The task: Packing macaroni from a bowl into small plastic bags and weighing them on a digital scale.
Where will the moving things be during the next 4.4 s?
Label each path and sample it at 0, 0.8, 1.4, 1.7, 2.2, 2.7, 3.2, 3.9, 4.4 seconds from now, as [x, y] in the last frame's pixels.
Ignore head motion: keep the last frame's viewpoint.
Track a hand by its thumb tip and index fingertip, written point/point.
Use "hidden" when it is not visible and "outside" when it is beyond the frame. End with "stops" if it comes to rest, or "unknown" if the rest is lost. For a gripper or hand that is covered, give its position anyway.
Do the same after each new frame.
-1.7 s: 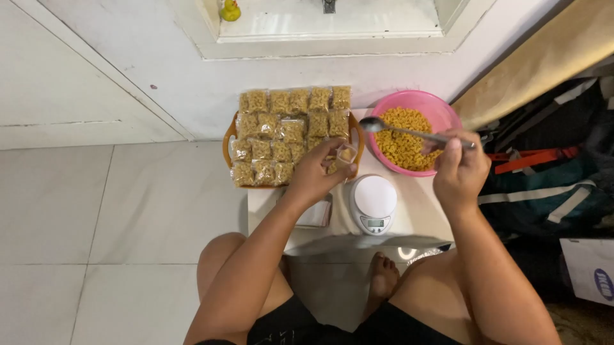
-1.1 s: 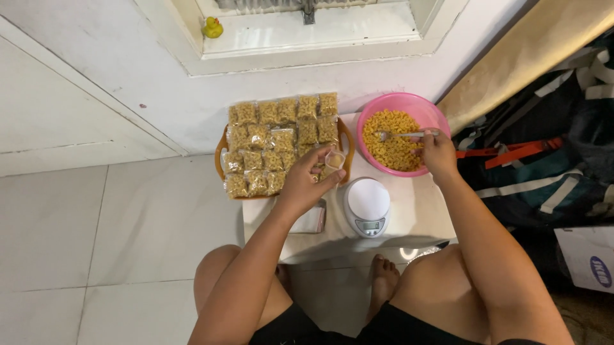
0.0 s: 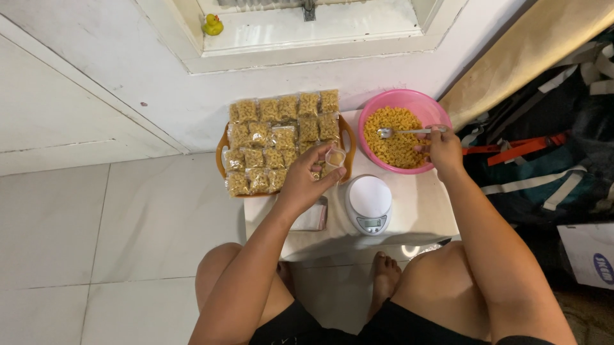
long metal spoon: [411, 132] [412, 130] [389, 137] [407, 122] [406, 132] [413, 133] [415, 135] [417, 128] [400, 131]

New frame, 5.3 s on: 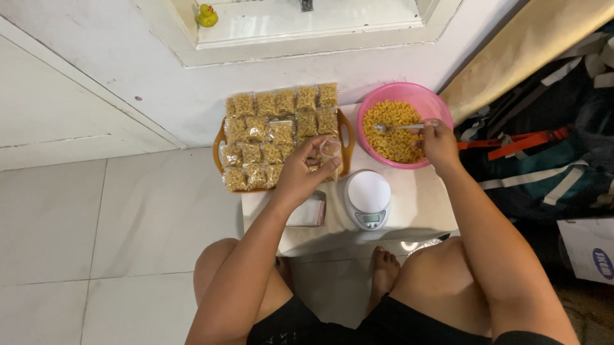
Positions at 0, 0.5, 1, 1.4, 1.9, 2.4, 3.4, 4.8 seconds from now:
long metal spoon: [405, 127] [415, 127] [415, 127] [412, 127] [411, 126] [410, 114] [415, 125] [411, 112]
right hand: [427, 123]/[417, 125] [441, 120]/[429, 123] [442, 122]/[430, 124] [439, 122]/[429, 124] [438, 122]/[427, 123] [445, 110]/[430, 110] [435, 120]/[427, 122] [453, 110]/[437, 109]

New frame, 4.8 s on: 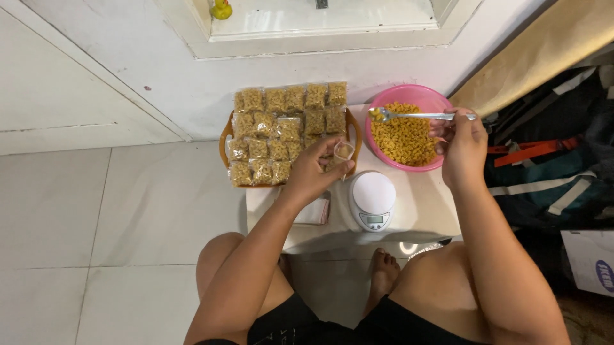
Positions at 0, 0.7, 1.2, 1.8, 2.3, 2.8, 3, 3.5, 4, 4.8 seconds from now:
long metal spoon: [422, 115] [418, 119] [426, 129] [421, 130] [425, 124] [415, 125] [397, 140] [420, 126] [418, 130] [422, 119]
right hand: [464, 114]/[448, 113] [454, 117]/[440, 117] [450, 123]/[441, 126] [447, 129]/[436, 129] [453, 124]/[444, 124] [459, 119]/[443, 119] [429, 138]/[414, 137] [444, 122]/[435, 123] [443, 127]/[432, 129] [456, 118]/[443, 117]

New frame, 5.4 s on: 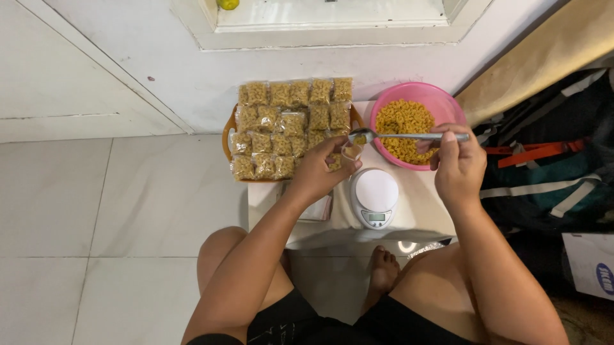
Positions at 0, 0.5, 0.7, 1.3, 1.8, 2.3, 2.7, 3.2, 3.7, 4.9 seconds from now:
long metal spoon: [408, 136] [432, 118] [426, 126] [422, 128] [426, 121] [413, 131] [424, 116] [421, 130] stops
right hand: [449, 133]/[433, 132] [466, 116]/[452, 116] [451, 122]/[442, 124] [450, 126]/[439, 127] [459, 121]/[447, 120] [459, 125]/[443, 125] [462, 117]/[448, 115] [446, 125]/[435, 128] [458, 127]/[445, 129] [452, 126]/[441, 128]

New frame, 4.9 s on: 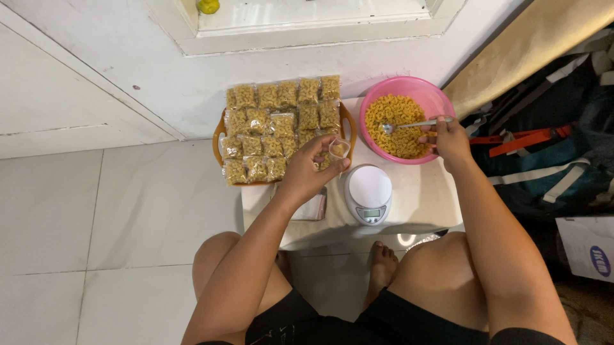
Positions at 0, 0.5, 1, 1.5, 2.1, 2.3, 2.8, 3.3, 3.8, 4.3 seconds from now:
long metal spoon: [415, 124] [420, 114] [400, 126] [412, 115] [414, 122] [414, 123] [414, 122] [412, 123] [415, 118] [399, 126]
right hand: [441, 118]/[431, 121] [451, 112]/[440, 112] [443, 116]/[428, 119] [437, 111]/[428, 111] [439, 117]/[427, 120] [440, 117]/[430, 120] [440, 117]/[430, 120] [437, 118]/[426, 119] [446, 115]/[435, 115] [441, 119]/[428, 120]

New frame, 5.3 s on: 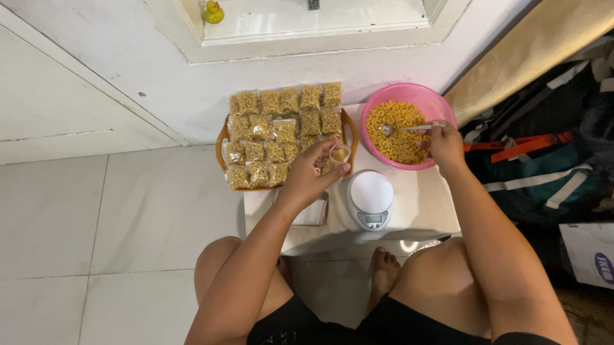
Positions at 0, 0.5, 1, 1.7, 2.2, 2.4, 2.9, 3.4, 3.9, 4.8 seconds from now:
long metal spoon: [413, 127] [415, 129] [418, 125] [395, 136] [421, 121] [418, 126] [407, 144] [398, 146] stops
small clear plastic bag of macaroni: [337, 157] [336, 158] [335, 158] [333, 157] [327, 149] [330, 151] [326, 152] [353, 169] [366, 167] [369, 178]
left hand: [349, 166]/[337, 142] [349, 166]/[338, 143] [348, 166]/[337, 142] [348, 165]/[335, 141] [337, 157]/[331, 137] [339, 160]/[332, 138] [337, 160]/[331, 140] [368, 182]/[352, 153] [368, 185]/[359, 165] [368, 197]/[362, 172]
right hand: [434, 123]/[424, 125] [442, 125]/[431, 128] [446, 121]/[437, 123] [431, 134]/[416, 134] [449, 117]/[438, 118] [440, 125]/[432, 125] [429, 158]/[427, 152] [344, 190]/[354, 162] [367, 169]/[370, 151] [369, 172]/[369, 156]

